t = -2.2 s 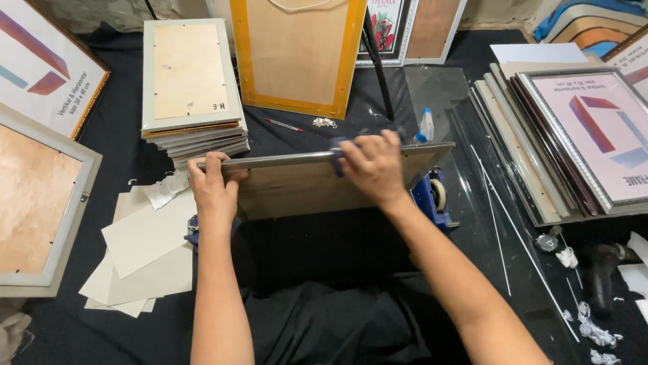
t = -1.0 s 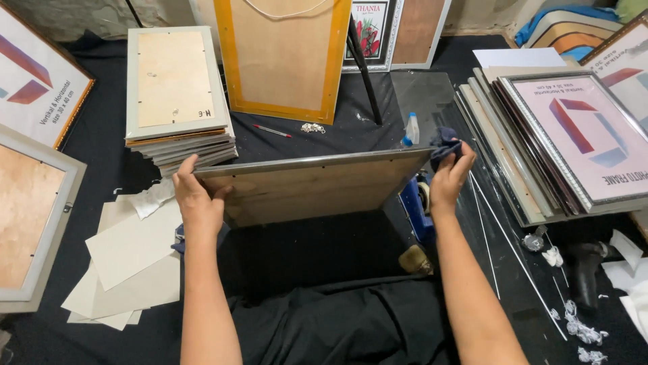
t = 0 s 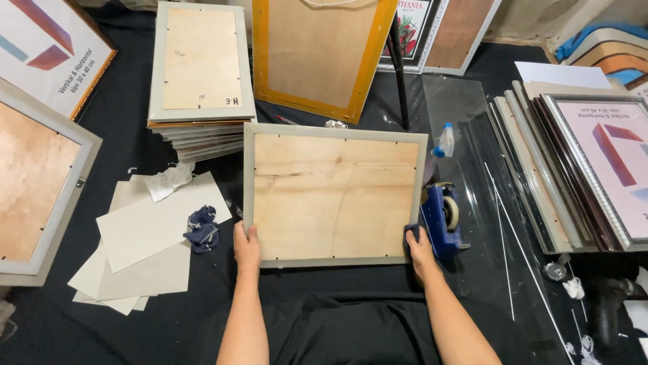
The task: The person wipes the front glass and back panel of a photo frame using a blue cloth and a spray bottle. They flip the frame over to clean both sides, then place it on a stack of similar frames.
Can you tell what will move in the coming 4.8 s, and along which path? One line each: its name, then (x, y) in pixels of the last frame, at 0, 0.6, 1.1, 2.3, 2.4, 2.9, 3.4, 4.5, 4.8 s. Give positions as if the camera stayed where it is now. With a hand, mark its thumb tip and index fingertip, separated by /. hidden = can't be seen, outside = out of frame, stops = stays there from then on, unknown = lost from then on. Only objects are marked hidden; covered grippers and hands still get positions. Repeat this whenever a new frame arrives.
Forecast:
gray photo frame with wooden backing: (334, 198) (324, 214) (327, 220) (322, 214) stops
dark blue cloth: (412, 232) (404, 236) (413, 233) (416, 244) (416, 244) (416, 244) (416, 244) (405, 235) (361, 205)
spray bottle with blue nozzle: (439, 150) (439, 150) (439, 150) (428, 155) (434, 165) (373, 264) (374, 248) (423, 161) (423, 161)
left hand: (250, 223)/(244, 219) (249, 236)/(244, 234) (249, 240)/(243, 236) (291, 264)/(247, 228) stops
right hand: (408, 227)/(413, 222) (403, 236)/(408, 235) (416, 236)/(419, 236) (434, 144)/(447, 141) (443, 149)/(455, 145) (359, 231)/(365, 233) (375, 216)/(379, 212) (414, 242)/(412, 231) (366, 211)/(363, 203)

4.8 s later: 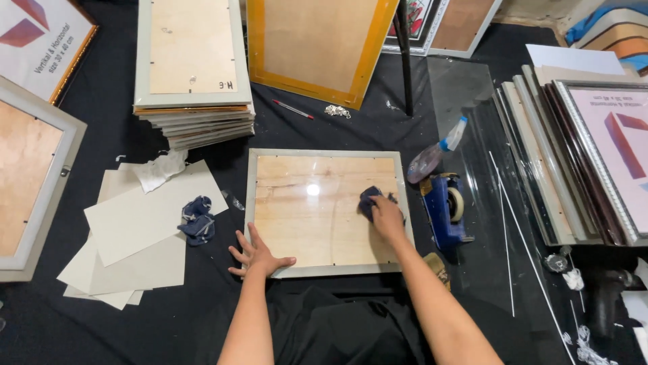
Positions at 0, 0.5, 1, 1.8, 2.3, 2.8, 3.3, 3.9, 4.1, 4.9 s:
dark blue cloth: (372, 202) (341, 218) (295, 242) (284, 254) (366, 246) (284, 257) (345, 237) (387, 202) (318, 200) (342, 181)
left hand: (295, 260)/(248, 224) (292, 253)/(248, 223) (268, 227)/(251, 225) (269, 237)/(253, 226) (248, 281)/(233, 239) (254, 279)/(233, 239) (255, 238)/(232, 231) (255, 234)/(227, 227) (258, 232)/(225, 225) (257, 232)/(222, 224)
right hand: (375, 206)/(371, 197) (343, 231)/(340, 213) (291, 260)/(279, 236) (278, 267)/(269, 252) (364, 250)/(361, 234) (291, 262)/(286, 255) (335, 243)/(339, 226) (391, 215)/(394, 201) (318, 209)/(315, 198) (340, 194)/(341, 178)

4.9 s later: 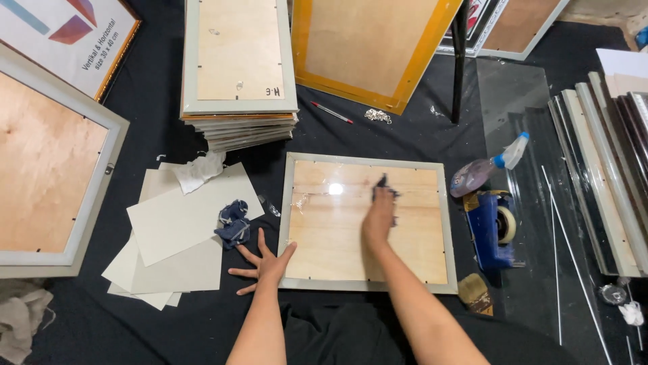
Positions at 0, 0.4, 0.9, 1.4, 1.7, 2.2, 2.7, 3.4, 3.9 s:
dark blue cloth: (383, 193) (342, 187) (324, 186) (434, 170) (373, 159) (295, 153) (438, 172) (285, 184) (435, 201)
right hand: (377, 204)/(379, 187) (345, 201)/(338, 187) (320, 199)/(315, 188) (427, 179)/(431, 168) (369, 170)/(367, 157) (302, 171)/(292, 155) (438, 178)/(442, 165) (285, 204)/(278, 188) (434, 218)/(434, 202)

